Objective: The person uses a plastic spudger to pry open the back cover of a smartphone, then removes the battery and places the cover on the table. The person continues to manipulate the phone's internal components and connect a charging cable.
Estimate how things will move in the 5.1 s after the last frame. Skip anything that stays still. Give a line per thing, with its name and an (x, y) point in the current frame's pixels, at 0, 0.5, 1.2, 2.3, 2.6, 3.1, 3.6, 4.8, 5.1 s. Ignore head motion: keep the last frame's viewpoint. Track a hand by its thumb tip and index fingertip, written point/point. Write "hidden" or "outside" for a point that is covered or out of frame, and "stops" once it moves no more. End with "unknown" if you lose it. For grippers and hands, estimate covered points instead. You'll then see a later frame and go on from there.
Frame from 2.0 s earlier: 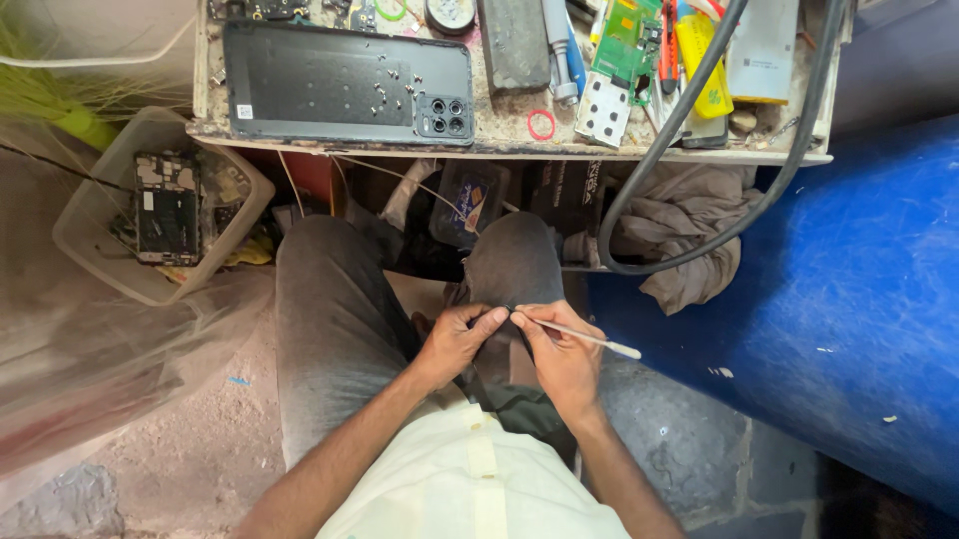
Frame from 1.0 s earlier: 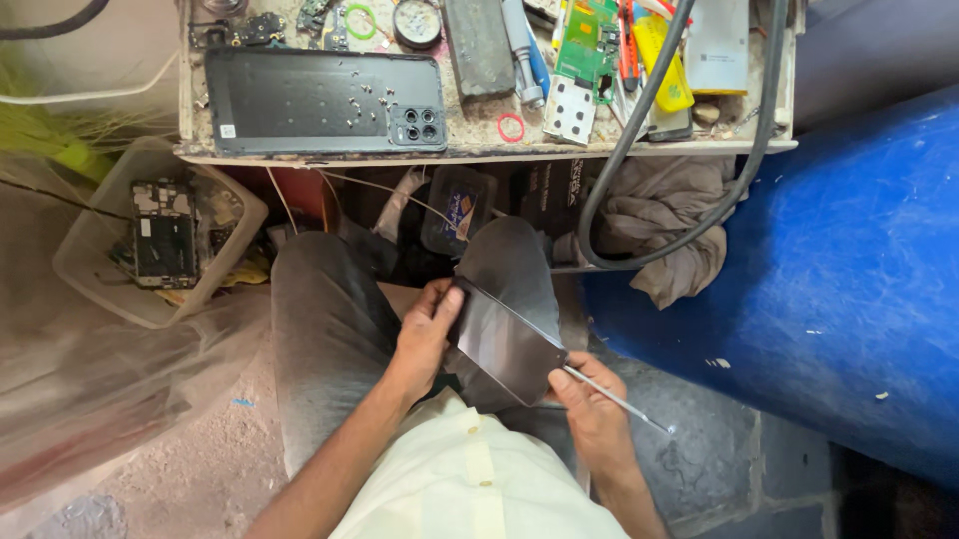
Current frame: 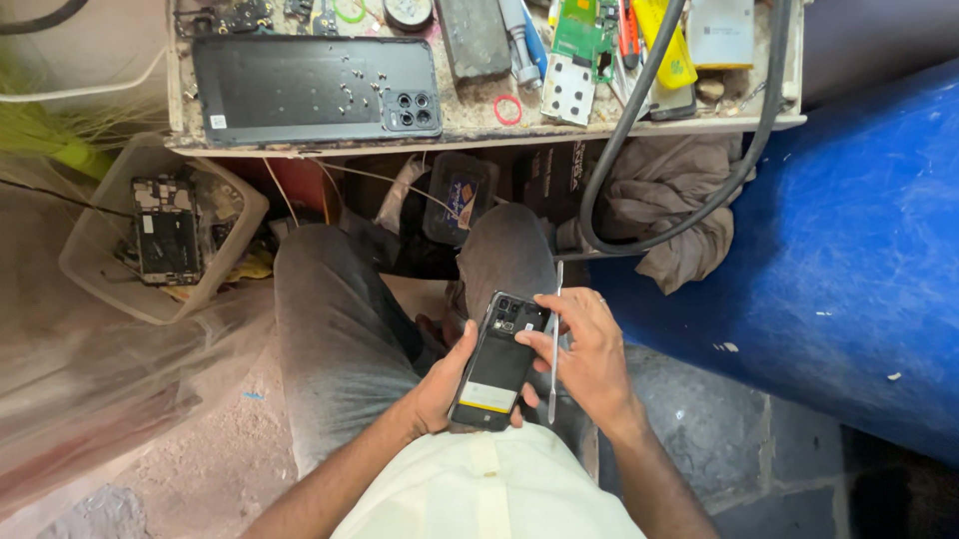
smartphone body with battery: (499, 361) (498, 367) (496, 368) (497, 367) (494, 374) (495, 381) (487, 388) stops
thin silver spudger: (556, 343) (554, 344) (546, 342) (561, 376) (570, 378) (573, 374) (536, 389) (562, 361) (559, 352)
black phone rear housing frame: (499, 356) (498, 362) (496, 364) (497, 364) (494, 371) (496, 377) hidden hidden hidden
left hand: (467, 320)/(533, 349) (472, 324)/(526, 351) (500, 357)/(492, 299) (499, 348)/(499, 302) (492, 336)/(498, 312) (508, 341)/(509, 323) (464, 340)/(481, 330) (457, 338)/(471, 338) (457, 337)/(471, 337)
right hand: (520, 340)/(540, 301) (517, 351)/(541, 310) (516, 351)/(532, 309) (517, 353)/(519, 317) (521, 342)/(513, 332) (529, 345)/(530, 340) (484, 367)/(485, 351) (515, 360)/(500, 352) (514, 356)/(499, 349)

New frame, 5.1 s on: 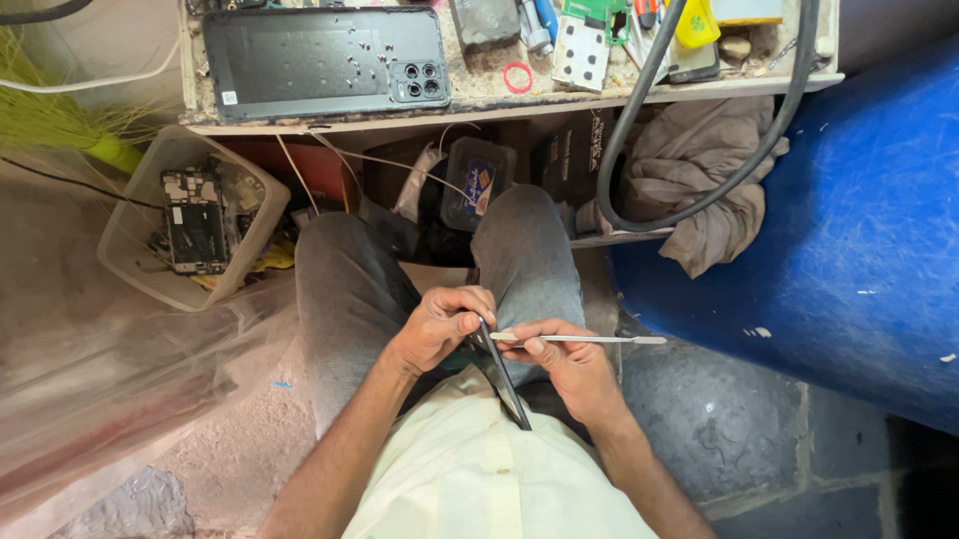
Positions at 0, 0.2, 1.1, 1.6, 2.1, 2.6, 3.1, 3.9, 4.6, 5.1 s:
thin silver spudger: (578, 338) (570, 327) (544, 283) (515, 281) (545, 273) (552, 269) (547, 258) (562, 259) (567, 263) (546, 283)
left hand: (474, 322)/(488, 323) (476, 326)/(490, 327) (509, 306)/(511, 304) (518, 313)/(517, 308) (520, 313)/(521, 310) (522, 316)/(521, 310) (535, 320)/(530, 308) (526, 320)/(525, 309) stops
right hand: (532, 342)/(517, 335) (535, 337)/(519, 333) (523, 326)/(524, 323) (529, 323)/(537, 322) (539, 318)/(537, 329) (533, 323)/(543, 312) (543, 324)/(554, 312) (540, 322)/(554, 308) (545, 323)/(551, 315) (544, 328)/(544, 330)

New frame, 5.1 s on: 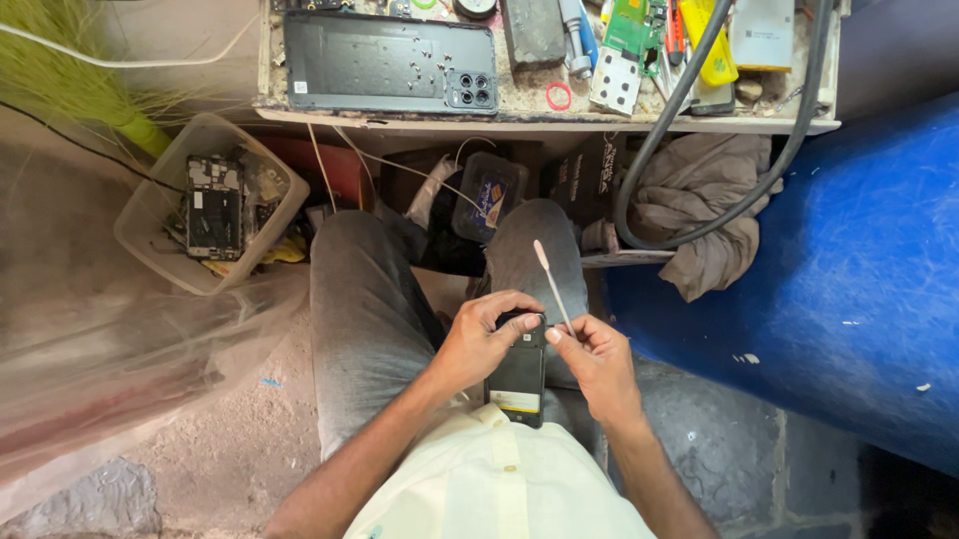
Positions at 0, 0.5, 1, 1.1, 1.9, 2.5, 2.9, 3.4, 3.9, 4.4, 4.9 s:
smartphone body with battery: (518, 373) (534, 373) (553, 367) (551, 350) (545, 359) (543, 361) (545, 361) (557, 359) (596, 353) (595, 354) (551, 334)
thin silver spudger: (556, 292) (538, 272) (580, 280) (598, 281) (591, 283) (590, 285) (593, 284) (609, 277) (657, 269) (655, 268) (600, 278)
SIM tray with red cards: hidden hidden hidden hidden (510, 308) (510, 310) (512, 308) (509, 306) (388, 60) (358, 41) (346, 45)
left hand: (535, 321)/(536, 310) (514, 311)/(531, 307) (505, 291)/(524, 279) (503, 299)/(521, 288) (503, 300)/(512, 305) (506, 301)/(516, 312) (508, 300)/(518, 312) (495, 293)/(506, 305) (381, 53)/(388, 67) (355, 22)/outside (570, 392)/(516, 266)
right hand: (552, 335)/(552, 336) (543, 322)/(523, 331) (567, 326)/(544, 324) (568, 324)/(550, 312) (562, 323)/(551, 314) (563, 325)/(550, 315) (565, 324)/(554, 320) (584, 319)/(570, 316) (625, 313)/(611, 303) (624, 313)/(606, 305) (568, 319)/(561, 317)

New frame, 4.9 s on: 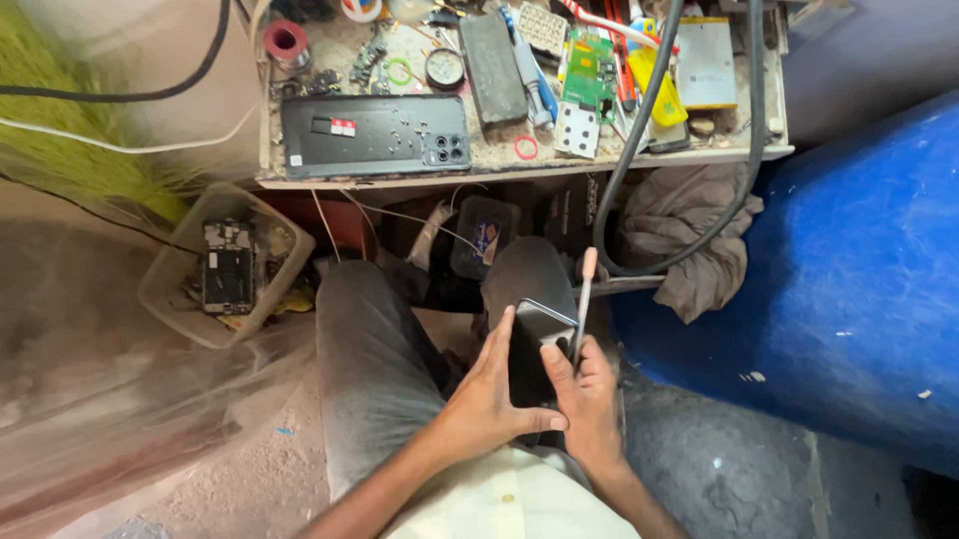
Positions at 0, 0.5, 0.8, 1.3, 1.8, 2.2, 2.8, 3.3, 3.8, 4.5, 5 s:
smartphone body with battery: (539, 367) (515, 370) (505, 377) (505, 383) (501, 394) (501, 400) (500, 408) stops
thin silver spudger: (583, 310) (567, 303) (570, 299) (536, 312) (518, 330) (513, 335) (580, 339) (594, 351) (591, 350) (592, 351) (569, 350)
black phone rear housing frame: hidden hidden hidden (505, 383) (501, 394) (501, 400) stops
left hand: (558, 422)/(502, 304) (538, 396)/(508, 306) (503, 378)/(526, 327) (501, 360)/(499, 325) (511, 377)/(487, 330) (511, 386)/(501, 341) (498, 407)/(501, 367) (495, 408)/(499, 369) (494, 409)/(498, 369) (493, 406)/(495, 366) (491, 402)/(492, 362)
right hand: (555, 351)/(550, 350) (545, 347)/(544, 345) (550, 339)/(550, 333) (528, 353)/(534, 325) (520, 366)/(527, 338) (527, 365)/(527, 346) (568, 353)/(556, 357) (570, 359)/(574, 351) (564, 357)/(569, 351) (564, 357)/(569, 352) (546, 363)/(550, 362)

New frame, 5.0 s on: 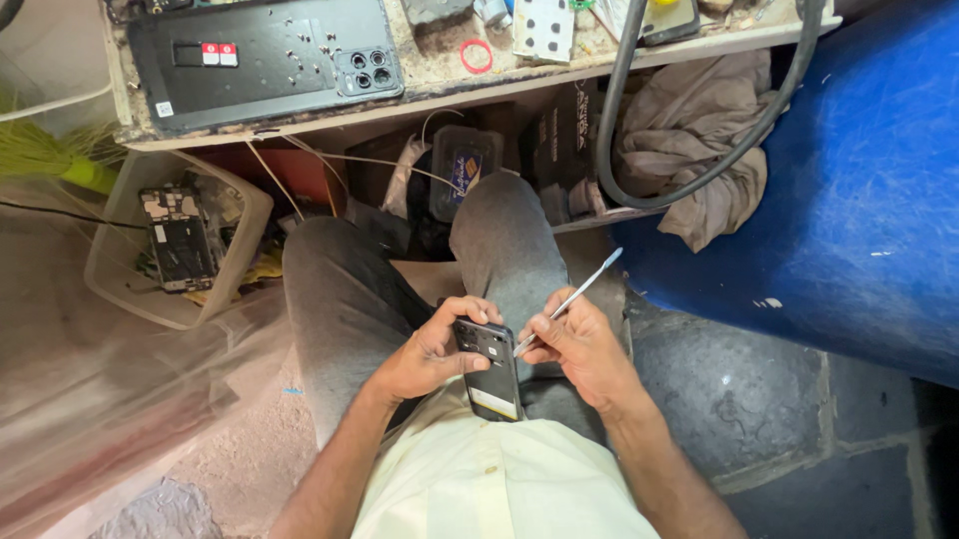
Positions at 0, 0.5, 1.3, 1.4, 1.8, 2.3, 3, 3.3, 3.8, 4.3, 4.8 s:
smartphone body with battery: (490, 371) (496, 360) (499, 363) (496, 363) (495, 366) (499, 368) (556, 297) (578, 296) (587, 317) (590, 319) (573, 295)
thin silver spudger: (569, 301) (583, 315) (526, 305) (531, 306) (530, 312) (519, 310) (617, 233) (649, 233) (651, 244) (655, 241) (641, 199)
black phone rear housing frame: (489, 368) (486, 369) (487, 375) (485, 375) (486, 383) (489, 381) (493, 346) (477, 340) (493, 123) outside outside
left hand: (485, 367)/(483, 324) (475, 364)/(476, 320) (452, 371)/(481, 332) (449, 369)/(479, 331) (439, 379)/(476, 346) (455, 379)/(475, 325) (461, 332)/(477, 326) (442, 318)/(459, 313) (420, 80)/(427, 73) outside outside
right hand: (544, 317)/(549, 314) (553, 325)/(550, 326) (507, 346)/(506, 346) (505, 348)/(501, 342) (507, 358)/(496, 344) (503, 352)/(494, 341) (572, 274)/(560, 254) (606, 272)/(595, 256) (616, 290)/(596, 277) (620, 289)/(600, 277) (600, 260)/(582, 247)

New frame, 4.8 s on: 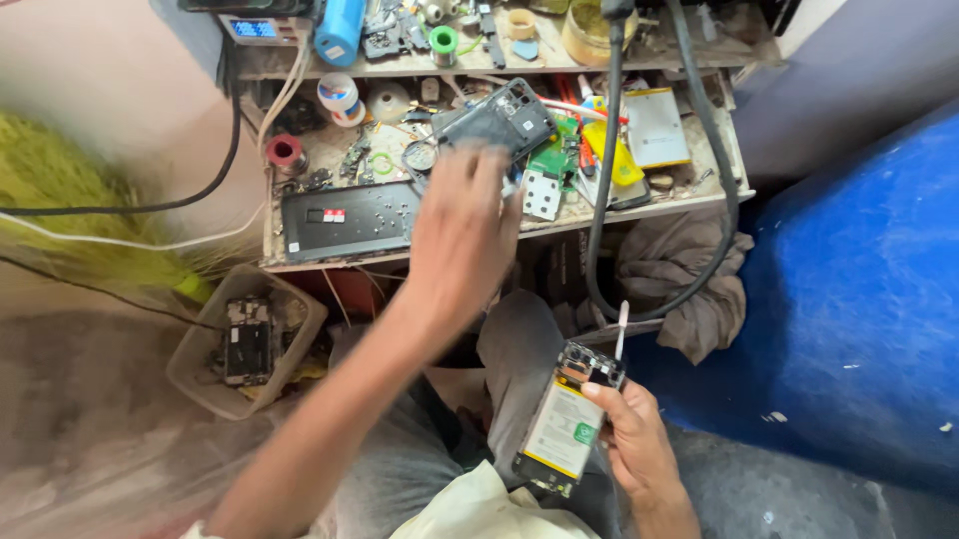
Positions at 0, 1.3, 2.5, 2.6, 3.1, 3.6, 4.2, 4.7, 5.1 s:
smartphone body with battery: (569, 421) (388, 441) (394, 443) (392, 441) (396, 434) (394, 436) (402, 446) (408, 468) (371, 507)
thin silver spudger: (619, 341) (642, 162) stops
left hand: (518, 197)/(498, 171) (381, 404)/(405, 379) (381, 423)/(397, 396) (386, 425)/(399, 397) (403, 430)/(405, 405) (398, 428)/(399, 400) (403, 437)/(412, 414) (409, 450)/(409, 442) (368, 474)/(370, 458)
right hand: (590, 391)/(576, 379) (625, 207)/(626, 191) (430, 446)/(430, 435) (424, 436)/(425, 418) (411, 428)/(409, 415) (412, 426)/(410, 416) (419, 420)/(420, 391) (410, 436)/(409, 417) (478, 351)/(485, 336)

